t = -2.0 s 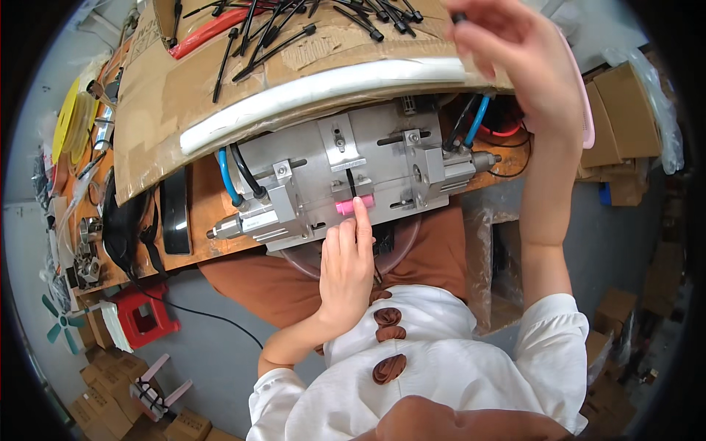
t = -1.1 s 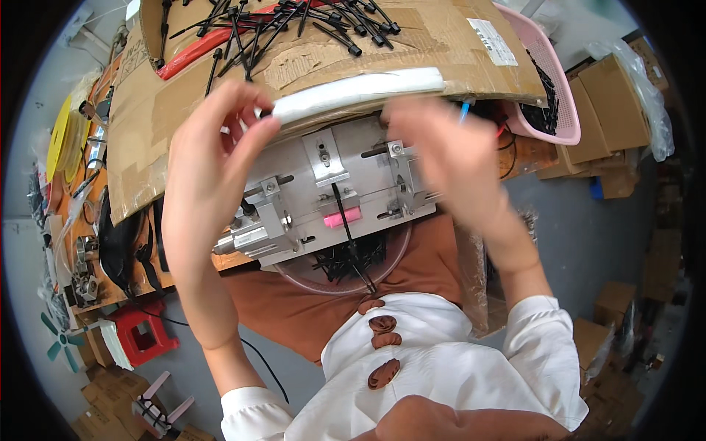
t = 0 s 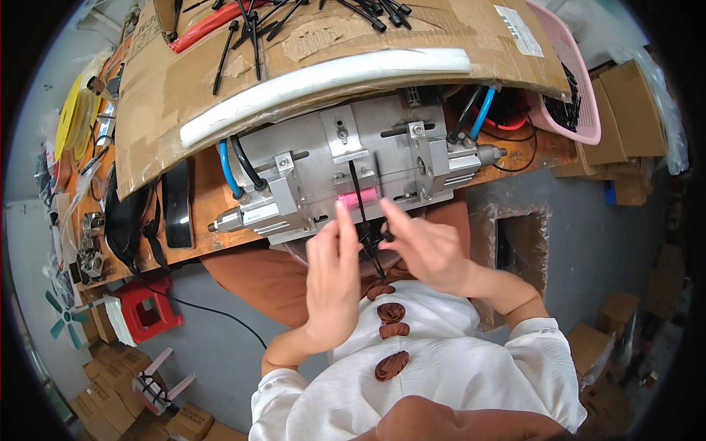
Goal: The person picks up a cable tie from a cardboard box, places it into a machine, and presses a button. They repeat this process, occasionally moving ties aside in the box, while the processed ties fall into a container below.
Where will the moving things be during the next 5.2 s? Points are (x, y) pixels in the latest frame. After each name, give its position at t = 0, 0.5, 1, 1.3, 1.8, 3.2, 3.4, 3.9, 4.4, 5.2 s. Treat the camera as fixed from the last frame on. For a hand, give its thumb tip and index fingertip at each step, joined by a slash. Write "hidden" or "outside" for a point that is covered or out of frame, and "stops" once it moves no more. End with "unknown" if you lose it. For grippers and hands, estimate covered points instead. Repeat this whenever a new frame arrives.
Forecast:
black cable tie: (379, 190) (364, 187) hidden hidden hidden hidden hidden hidden hidden hidden
black cable tie: (224, 58) (224, 58) (289, 41) (272, 76) (349, 185) hidden hidden hidden hidden hidden
black cable tie: hidden hidden hidden hidden (473, 5) (363, 210) hidden hidden hidden hidden
black cable tie: hidden hidden hidden (291, 37) (291, 37) (329, 183) (358, 190) (366, 200) hidden hidden
black cable tie: hidden hidden hidden hidden hidden hidden (252, 15) (395, 189) (357, 190) hidden
black cable tie: hidden hidden hidden hidden hidden hidden hidden hidden (273, 57) (353, 188)
left hand: (344, 252)/(346, 201) (221, 167)/(223, 109) (247, 64)/(249, 52) (225, 113)/(241, 90) (366, 239)/(358, 197) (342, 244)/(335, 195) (371, 244)/(367, 202) (338, 164)/(338, 112) (261, 59)/(264, 42) (360, 241)/(360, 203)
right hand: (387, 242)/(389, 195) (375, 226)/(357, 183) outside outside outside/(456, 2) (304, 47)/(297, 30) (282, 4)/outside (400, 236)/(399, 216) (372, 239)/(359, 204) outside

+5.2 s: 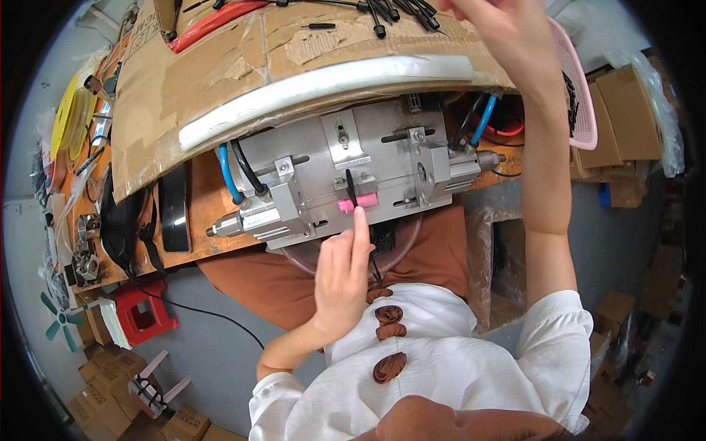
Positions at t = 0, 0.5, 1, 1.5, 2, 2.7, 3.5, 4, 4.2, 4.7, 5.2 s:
black cable tie: hidden (436, 192) (355, 194) hidden hidden hidden hidden hidden hidden hidden hidden
bunch of black cable ties: hidden hidden hidden hidden hidden hidden outside (359, 29) stops
left hand: (360, 247)/(361, 209) (352, 228)/(353, 176) (269, 23)/(256, 14) (361, 254)/(364, 209) (355, 248)/(361, 199) (350, 256)/(337, 211) (266, 97)/(265, 57) (239, 111)/(240, 75) (247, 80)/(251, 52) outside (288, 37)/(302, 12)
right hand: outside (425, 211)/(432, 174) (367, 245)/(357, 206) outside outside (376, 243)/(361, 206) (354, 22)/(382, 18) (345, 32)/(358, 17) (375, 7)/outside (461, 19)/(453, 2) (519, 28)/(520, 20)

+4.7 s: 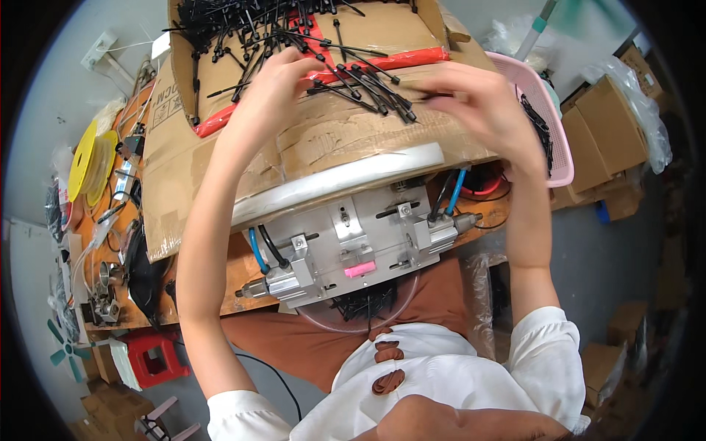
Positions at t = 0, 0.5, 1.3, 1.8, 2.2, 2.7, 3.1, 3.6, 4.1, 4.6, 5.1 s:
bunch of black cable ties: (370, 88) (370, 88) (370, 88) (370, 88) (370, 88) (341, 111) (362, 95) hidden hidden hidden hidden
pair of short black cable ties: hidden hidden (296, 111) (278, 109) (442, 85) hidden hidden hidden hidden hidden hidden
black cable tie: hidden hidden (306, 151) (310, 150) (310, 150) (310, 150) (310, 150) (310, 150) (293, 147) (293, 149) (287, 162)
black cable tie: hidden hidden hidden hidden hidden hidden hidden (461, 124) (451, 140) (434, 129) hidden
black cable tie: hidden hidden hidden hidden hidden hidden hidden (368, 106) (368, 106) (368, 106) (399, 99)
left hand: (306, 82)/(317, 66) (294, 127)/(303, 103) (275, 162)/(276, 144) (268, 149)/(268, 135) (301, 129)/(303, 117) (282, 117)/(276, 108) (260, 145)/(255, 123) (248, 153)/(250, 135) (266, 165)/(272, 148) (262, 163)/(267, 151) (261, 196)/(270, 181)
right hand: (433, 102)/(426, 87) (489, 87)/(490, 78) (329, 91)/(328, 87) (298, 95)/(293, 90) (458, 87)/(458, 79) (347, 132)/(348, 127) (391, 115)/(396, 108) (519, 96)/(514, 80) (479, 153)/(479, 146) (446, 139)/(455, 135) (310, 80)/(314, 73)

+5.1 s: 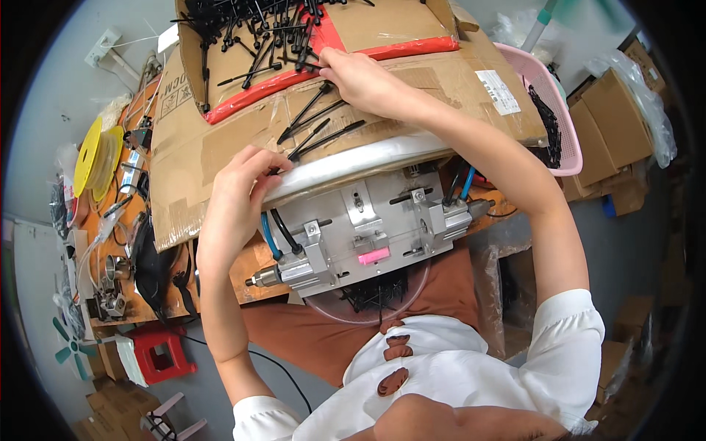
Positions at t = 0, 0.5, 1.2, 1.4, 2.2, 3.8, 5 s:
black cable tie: (302, 144) (355, 243) (368, 240) (378, 260) hidden hidden hidden
black cable tie: (412, 84) (447, 77) (458, 163) (391, 246) (377, 257) hidden hidden
black cable tie: hidden (387, 101) (387, 101) (387, 101) hidden (378, 257) hidden
left hand: (274, 181)/(284, 166) (368, 292)/(361, 252) (382, 284)/(377, 248) (341, 229)/(340, 196) (306, 183)/(310, 168) (362, 166)/(347, 154) (321, 100)/(317, 90)
right hand: (321, 68)/(325, 62) (453, 104)/(441, 90) (451, 225)/(446, 204) (404, 284)/(395, 253) (398, 146)/(394, 114) (392, 264)/(382, 237) (391, 287)/(377, 257)

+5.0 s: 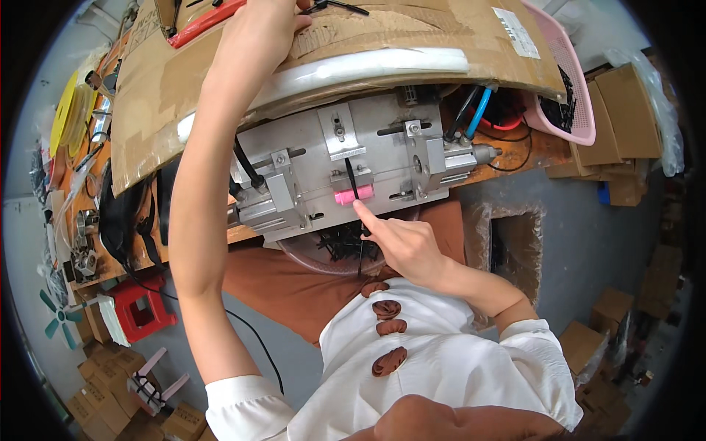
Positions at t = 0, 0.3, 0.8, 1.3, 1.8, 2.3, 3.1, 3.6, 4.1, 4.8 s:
black cable tie: hidden (306, 55) (350, 187) (350, 181) hidden hidden hidden hidden hidden hidden
black cable tie: hidden hidden hidden (446, 172) (354, 187) (358, 195) hidden hidden hidden hidden
black cable tie: hidden hidden hidden (342, 9) (332, 17) (265, 57) (349, 179) hidden hidden hidden
black cable tie: hidden hidden hidden hidden hidden hidden (457, 63) (357, 194) hidden hidden
left hand: (305, 16)/(302, 5) (315, 67)/(304, 52) (356, 243)/(355, 202) (353, 237)/(360, 185) (294, 10)/(303, 2) (242, 106)/(258, 62) (363, 236)/(356, 190) (360, 280)/(354, 240) (388, 264)/(387, 245) (395, 244)/(392, 239)
right hand: (374, 236)/(360, 199) (383, 225)/(359, 188) outside (432, 179)/(440, 147) (365, 237)/(355, 198) outside (440, 134)/(442, 106) (367, 237)/(357, 198) (350, 111)/(336, 43) outside

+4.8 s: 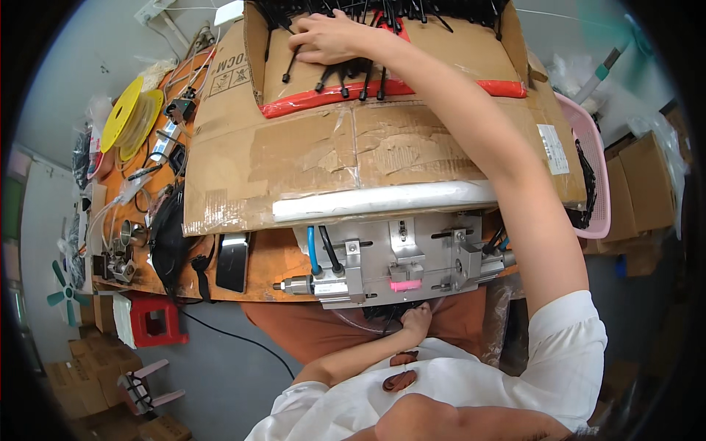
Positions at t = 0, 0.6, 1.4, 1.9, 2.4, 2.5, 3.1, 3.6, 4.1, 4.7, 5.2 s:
bunch of black cable ties: (347, 68) (400, 122) (409, 134) stops
black cable tie: (292, 61) (299, 127) (330, 153) (358, 253) (402, 265) (400, 266) hidden hidden hidden hidden hidden
black cable tie: hidden hidden hidden hidden (554, 168) (540, 187) (402, 270) (407, 285) (407, 285) hidden hidden
black cable tie: hidden hidden hidden hidden hidden hidden hidden hidden (303, 85) (399, 264) (404, 262)
black cable tie: hidden hidden hidden hidden hidden hidden hidden hidden hidden (532, 162) (460, 268)
left hand: (419, 315)/(416, 310) (421, 330)/(417, 324) (304, 200)/(308, 186) (363, 296)/(366, 258) (403, 308)/(408, 277) (401, 309)/(407, 278) (367, 136)/(372, 120) (369, 155)/(376, 135) (252, 56)/(282, 56) (396, 314)/(405, 279) (392, 302)/(407, 263)
right hand: (299, 60)/(294, 51) (370, 106)/(366, 103) (365, 81)/(364, 76) (450, 64)/(440, 55) (554, 204)/(549, 186) (519, 238)/(527, 217) (399, 314)/(403, 281) (424, 144)/(416, 135) (410, 70)/(411, 70) (539, 161)/(522, 146) (445, 303)/(461, 270)

